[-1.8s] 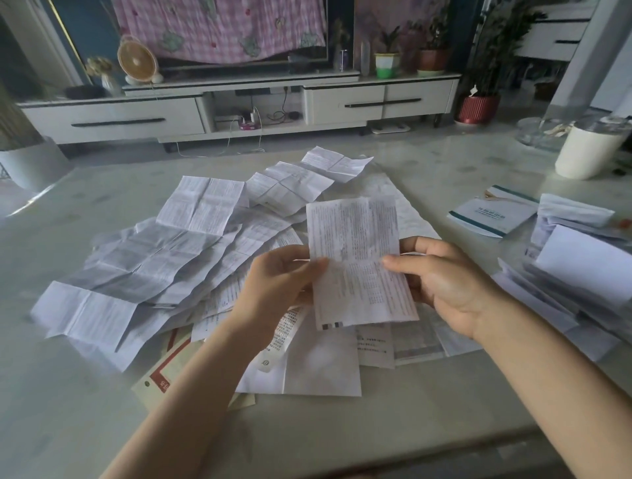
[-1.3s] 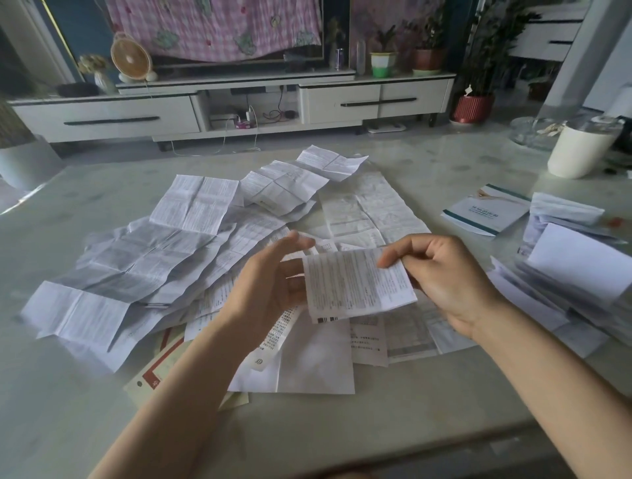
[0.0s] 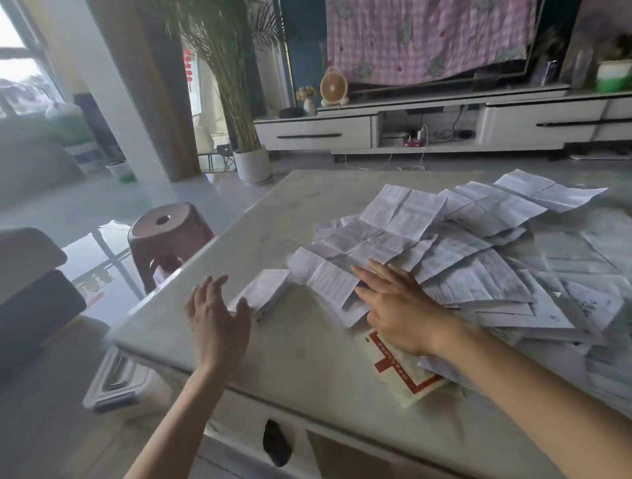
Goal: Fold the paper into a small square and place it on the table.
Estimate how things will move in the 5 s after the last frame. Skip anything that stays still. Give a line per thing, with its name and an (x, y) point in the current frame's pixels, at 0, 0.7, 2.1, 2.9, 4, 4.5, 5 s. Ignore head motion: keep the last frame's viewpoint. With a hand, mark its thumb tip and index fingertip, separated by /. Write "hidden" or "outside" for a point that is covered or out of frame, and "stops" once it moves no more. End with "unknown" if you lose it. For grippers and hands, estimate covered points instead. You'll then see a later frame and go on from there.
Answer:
long white printed leaflet: (363, 242) (402, 216) (442, 305) (457, 324) (475, 292) (474, 317) (460, 316)
left hand: (238, 300)/(222, 275) (360, 291)/(323, 255) (416, 290)/(422, 283) (425, 278)/(449, 286) (462, 293)/(472, 287) (422, 296)/(472, 291) (455, 275)/(471, 299)
right hand: (362, 297)/(350, 274) (465, 228)/(449, 211) (471, 282)/(457, 269) (502, 297)/(522, 303) (512, 287)/(487, 269) (517, 308)/(516, 307) (527, 310)/(534, 330)

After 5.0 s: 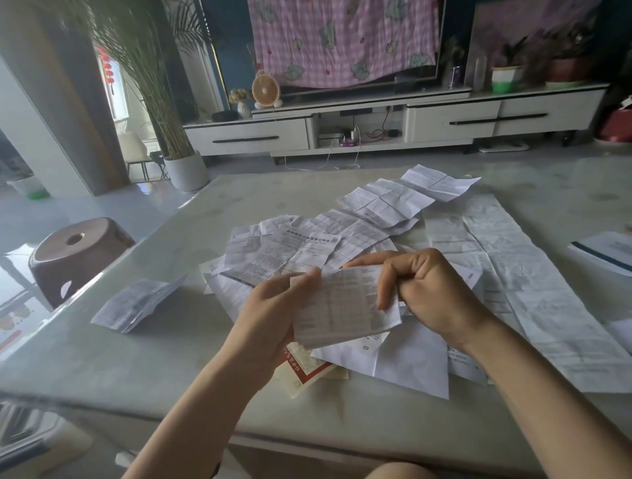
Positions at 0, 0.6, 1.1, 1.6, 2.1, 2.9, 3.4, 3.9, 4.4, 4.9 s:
long white printed leaflet: (345, 305) (346, 325) (355, 313) (372, 318) (332, 305) (306, 324) (316, 327) (338, 363) (333, 363) (312, 351)
left hand: (323, 269)/(340, 289) (344, 278)/(348, 302) (330, 258)/(323, 307) (341, 271)/(325, 324) (307, 307)/(314, 331) (329, 323)/(346, 310) (290, 295)/(339, 297) (328, 311)/(325, 336) (321, 321)/(345, 337) (297, 325)/(320, 343)
right hand: (394, 293)/(381, 311) (348, 254)/(363, 295) (357, 242)/(393, 300) (391, 213)/(419, 277) (359, 234)/(388, 287) (321, 286)/(336, 276) (330, 289)/(330, 282) (313, 285)/(311, 284) (321, 282)/(330, 295) (319, 276)/(328, 293)

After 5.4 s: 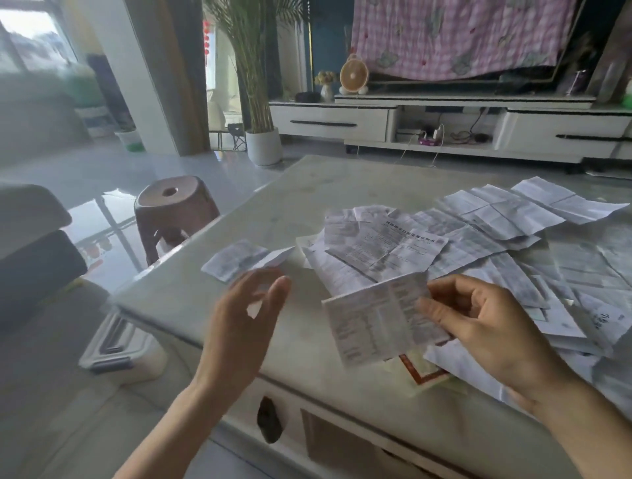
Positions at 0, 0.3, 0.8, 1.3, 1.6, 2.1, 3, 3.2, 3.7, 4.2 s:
white printed leaflet with barcode: (244, 260) (253, 251) (239, 283) stops
long white printed leaflet: (383, 320) (305, 296) (230, 270) (227, 272) (232, 271) (239, 272) (255, 273) stops
white leaflet with blank back: (389, 249) (389, 249) (389, 249) (389, 249) (389, 249) (389, 249) (385, 292) (402, 300) (420, 323) (418, 335)
left hand: (297, 279)/(296, 276) (233, 262)/(232, 268) (190, 259)/(203, 237) (239, 297)/(232, 251) (237, 281)/(229, 281) (257, 243)/(266, 244) (392, 282)/(410, 274) (412, 301)/(419, 289) (394, 287)/(412, 292) (409, 320)/(428, 323)
right hand: (413, 304)/(410, 297) (342, 265)/(333, 264) (266, 247)/(274, 247) (251, 272)/(253, 250) (259, 269)/(264, 254) (338, 308)/(353, 263) (448, 279)/(439, 259) (438, 284)/(444, 291) (465, 311)/(474, 312) (459, 285)/(444, 282)

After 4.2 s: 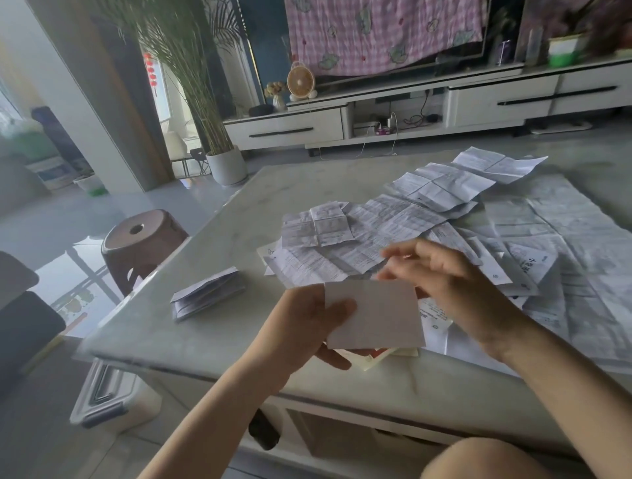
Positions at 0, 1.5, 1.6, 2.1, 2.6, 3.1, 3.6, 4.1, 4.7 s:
white leaflet with blank back: (374, 314) (218, 293) (219, 292) (217, 291) (220, 283) (213, 268) (219, 257) stops
small creased white leaflet: (317, 225) (317, 225) (317, 225) (317, 225) (317, 225) (317, 225) (317, 225) (313, 215) (379, 272)
left hand: (351, 301)/(367, 300) (201, 288)/(190, 275) (210, 293)/(197, 272) (212, 301)/(205, 275) (203, 282)/(194, 280) (196, 286)/(194, 274) (196, 266)/(180, 247) (214, 239)/(219, 231) (367, 227)/(383, 219)
right hand: (386, 261)/(373, 260) (229, 277)/(241, 268) (228, 280)/(242, 271) (222, 289)/(239, 247) (229, 275)/(230, 260) (254, 243)/(253, 233) (288, 264)/(289, 269) (290, 234)/(288, 213) (365, 218)/(363, 203)

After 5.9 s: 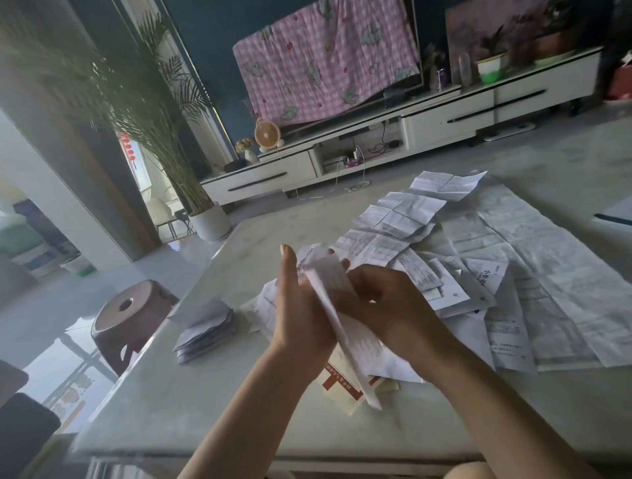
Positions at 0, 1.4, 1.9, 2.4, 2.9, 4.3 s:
small creased white leaflet: (341, 321) (348, 316) (337, 320) (308, 334) (199, 294) (191, 313)
left hand: (291, 241)/(356, 258) (323, 292)/(339, 305) (315, 303)/(329, 305) (218, 341)/(233, 334) (184, 337)/(199, 344) (187, 292)/(200, 285)
right hand: (325, 287)/(328, 295) (381, 296)/(371, 313) (344, 310)/(347, 303) (332, 320)/(324, 320) (230, 290)/(228, 286) (266, 286)/(265, 274)

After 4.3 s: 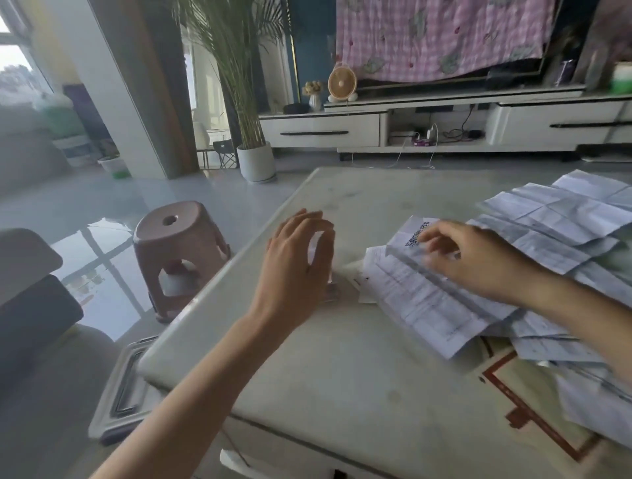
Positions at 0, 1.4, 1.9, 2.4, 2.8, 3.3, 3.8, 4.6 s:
white leaflet with blue logo: (513, 259) (432, 245) (414, 305) (450, 313) (464, 302) (482, 334) (547, 403) (534, 360)
left hand: (328, 231)/(332, 226) (431, 263)/(453, 261) (380, 259)/(461, 257) (558, 310)/(508, 265) (597, 365)/(500, 300) (461, 307)/(502, 315) (583, 288)/(606, 280) (572, 309)/(619, 326)
right hand: (416, 254)/(411, 238) outside/(621, 171) outside/(527, 282) outside outside outside outside outside

